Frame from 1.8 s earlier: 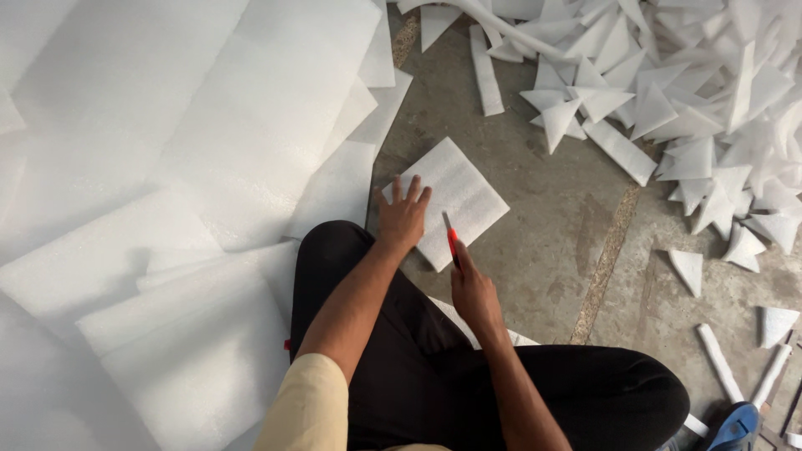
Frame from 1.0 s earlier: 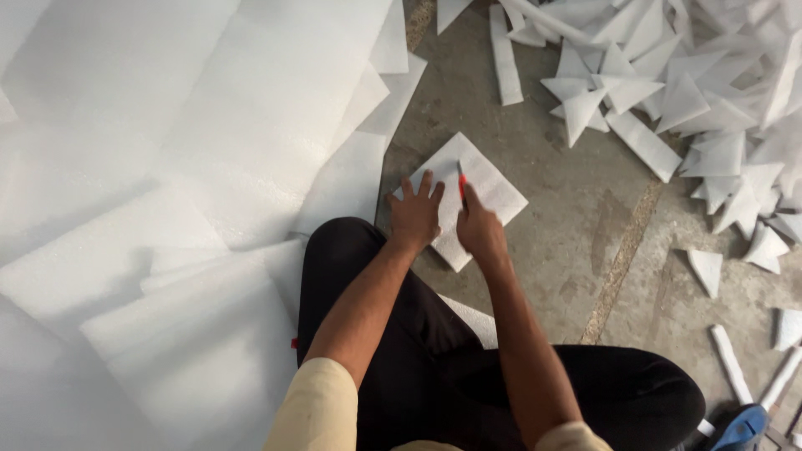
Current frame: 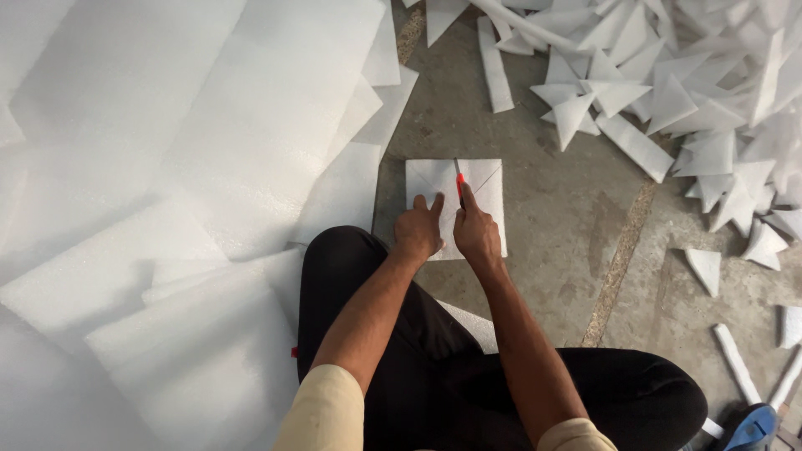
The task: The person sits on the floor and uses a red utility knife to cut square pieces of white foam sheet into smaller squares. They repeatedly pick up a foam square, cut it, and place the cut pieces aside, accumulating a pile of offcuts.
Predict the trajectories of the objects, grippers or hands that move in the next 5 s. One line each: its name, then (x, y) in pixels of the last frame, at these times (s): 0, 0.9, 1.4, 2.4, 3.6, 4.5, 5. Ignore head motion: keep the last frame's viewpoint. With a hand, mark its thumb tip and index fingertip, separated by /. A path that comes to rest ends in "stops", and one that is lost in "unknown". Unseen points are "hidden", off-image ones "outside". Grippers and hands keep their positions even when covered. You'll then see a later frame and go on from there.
red utility knife: (460, 183) (471, 273) (460, 190) (518, 246) (490, 276) (563, 266) (520, 267)
white foam square: (455, 209) (460, 218) (456, 213) (480, 240) (482, 287) (511, 288) (522, 352)
left hand: (442, 245)/(438, 192) (441, 239)/(442, 215) (437, 236)/(444, 199) (438, 223)/(426, 197) (447, 233)/(447, 219) (459, 243)/(457, 226) (496, 341)/(502, 282)
right hand: (462, 212)/(468, 180) (476, 310)/(483, 275) (459, 216)/(467, 186) (506, 269)/(508, 262) (468, 290)/(476, 282) (526, 276)/(537, 281) (514, 277)/(511, 277)

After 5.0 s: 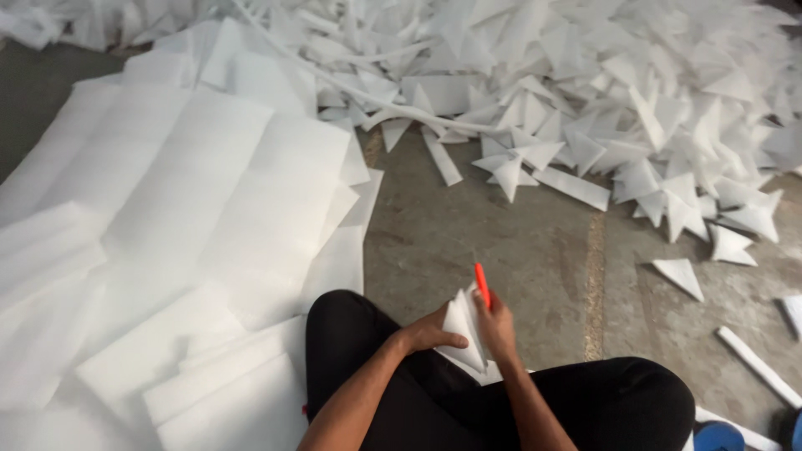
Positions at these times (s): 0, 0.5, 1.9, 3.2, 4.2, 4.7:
red utility knife: (482, 283) (536, 277) (500, 270) (407, 212) (444, 300) (412, 213)
white foam square: (465, 331) (480, 51) hidden hidden hidden hidden
white foam square: (236, 407) (236, 407) (398, 224) (418, 249) stops
left hand: (468, 346)/(468, 299) (478, 139)/(443, 90) (350, 235)/(300, 201) (410, 285)/(401, 235) (424, 291)/(413, 245) (420, 284)/(403, 238)
right hand: (478, 292)/(480, 295) (525, 276)/(515, 282) (486, 288)/(492, 276) (412, 232)/(411, 208) (456, 326)/(452, 296) (418, 234)/(416, 212)

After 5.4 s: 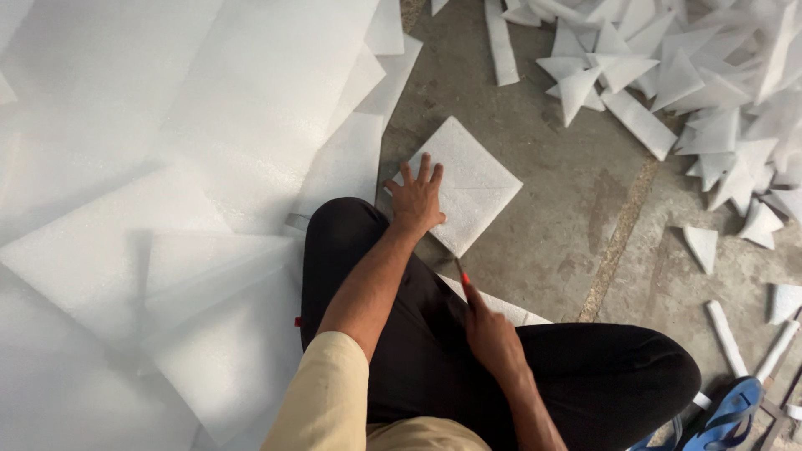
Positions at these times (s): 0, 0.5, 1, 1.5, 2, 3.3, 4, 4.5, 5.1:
red utility knife: (465, 279) (465, 178) (461, 182) (467, 265) (462, 154) (520, 228) (506, 229) (493, 238) (496, 242)
white foam square: (454, 187) (456, 185) (457, 185) (455, 180) (453, 178) (467, 223) (478, 227) (462, 233) (475, 259)
left hand: (444, 223)/(438, 164) (444, 219)/(434, 168) (446, 213)/(436, 164) (437, 197)/(434, 196) (442, 209)/(441, 155) (437, 219)/(428, 188) (485, 230)/(472, 206) (451, 206)/(451, 190) (467, 272)/(478, 240)
right hand: (471, 312)/(471, 281) (467, 206)/(474, 176) (467, 207)/(468, 186) (473, 300)/(479, 266) (464, 185)/(474, 156) (510, 245)/(517, 236) (495, 240)/(489, 230) (467, 253)/(473, 248) (477, 275)/(493, 244)

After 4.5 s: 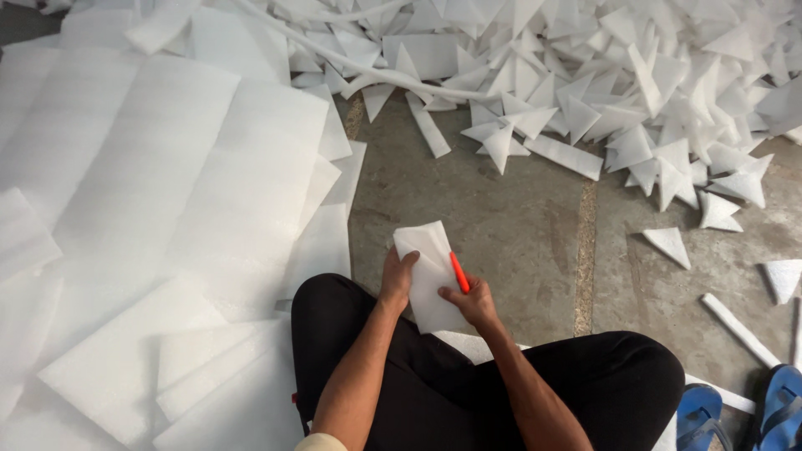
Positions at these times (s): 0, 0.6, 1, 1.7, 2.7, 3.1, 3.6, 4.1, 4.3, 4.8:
red utility knife: (459, 272) (459, 274) (517, 254) (506, 255) (461, 264) (511, 244) (525, 253) (568, 246) (534, 240) (434, 238)
white foam square: (431, 276) (446, 295) (401, 250) (512, 154) hidden hidden hidden hidden hidden hidden
white foam square: (238, 398) (238, 398) (238, 398) (238, 398) (208, 339) (420, 180) (450, 264) (452, 258) (424, 244) (419, 234)
left hand: (414, 255)/(412, 242) (442, 308)/(446, 277) (406, 250)/(405, 241) (494, 171)/(521, 123) (209, 272)/(181, 247) (354, 207)/(335, 197) (399, 247)/(384, 230) (404, 246)/(408, 248) (385, 246)/(349, 248) (399, 255)/(397, 233)
right hand: (440, 292)/(445, 286) (451, 308)/(458, 277) (482, 267)/(491, 268) (497, 262)/(491, 271) (454, 282)/(458, 280) (498, 256)/(488, 250) (500, 259)/(498, 258) (541, 250)/(547, 247) (511, 259)/(523, 248) (442, 267)/(445, 236)

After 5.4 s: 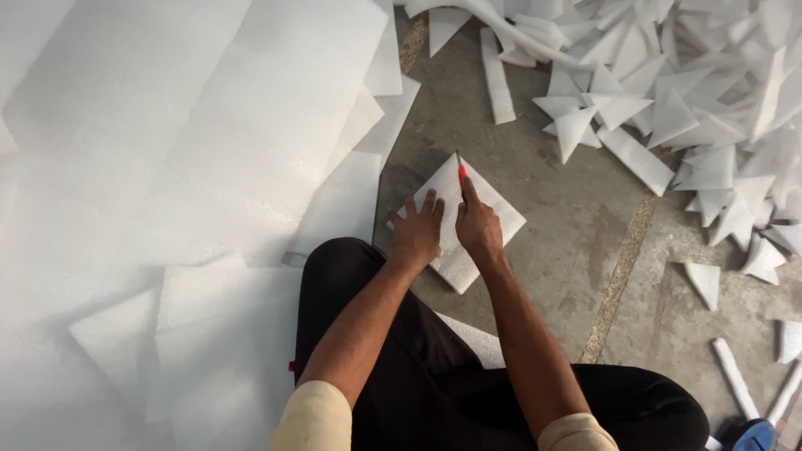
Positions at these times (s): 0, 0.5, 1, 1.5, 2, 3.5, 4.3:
red utility knife: (462, 175) (464, 227) (476, 296) (472, 187) (467, 191) (469, 262) (465, 216)
left hand: (438, 253)/(439, 199) (439, 256)/(441, 203) (442, 244)/(436, 231) (446, 259)/(445, 204) stops
right hand: (463, 205)/(469, 175) (467, 250)/(468, 221) (483, 332)/(487, 296) (472, 217)/(480, 188) (469, 215)/(473, 188) (475, 291)/(474, 264) (466, 246)/(474, 217)

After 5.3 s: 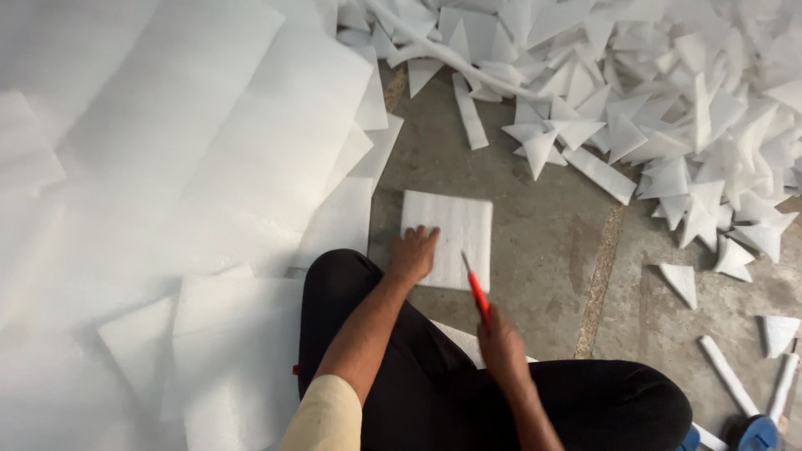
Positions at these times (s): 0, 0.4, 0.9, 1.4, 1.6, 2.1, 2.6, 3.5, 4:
red utility knife: (477, 293) (502, 263) (477, 259) (491, 264) (470, 276) (485, 276) (540, 268) (540, 265) (513, 252)
white foam square: (446, 241) (462, 265) (470, 261) (474, 275) (452, 275) (485, 308) (436, 243) outside hidden
left hand: (427, 250)/(436, 229) (424, 248)/(409, 221) (468, 256)/(455, 233) (453, 255)/(455, 244) (427, 241)/(429, 231) (457, 311)/(466, 281) (426, 241)/(417, 227) (507, 59)/outside (235, 320)/(185, 297)
right hand: (482, 321)/(489, 302) (492, 277)/(494, 277) (469, 272)/(463, 264) (467, 280)/(465, 277) (449, 293)/(458, 287) (470, 309)/(482, 276) (504, 278)/(515, 277) (536, 275)/(515, 274) (502, 262)/(491, 264)

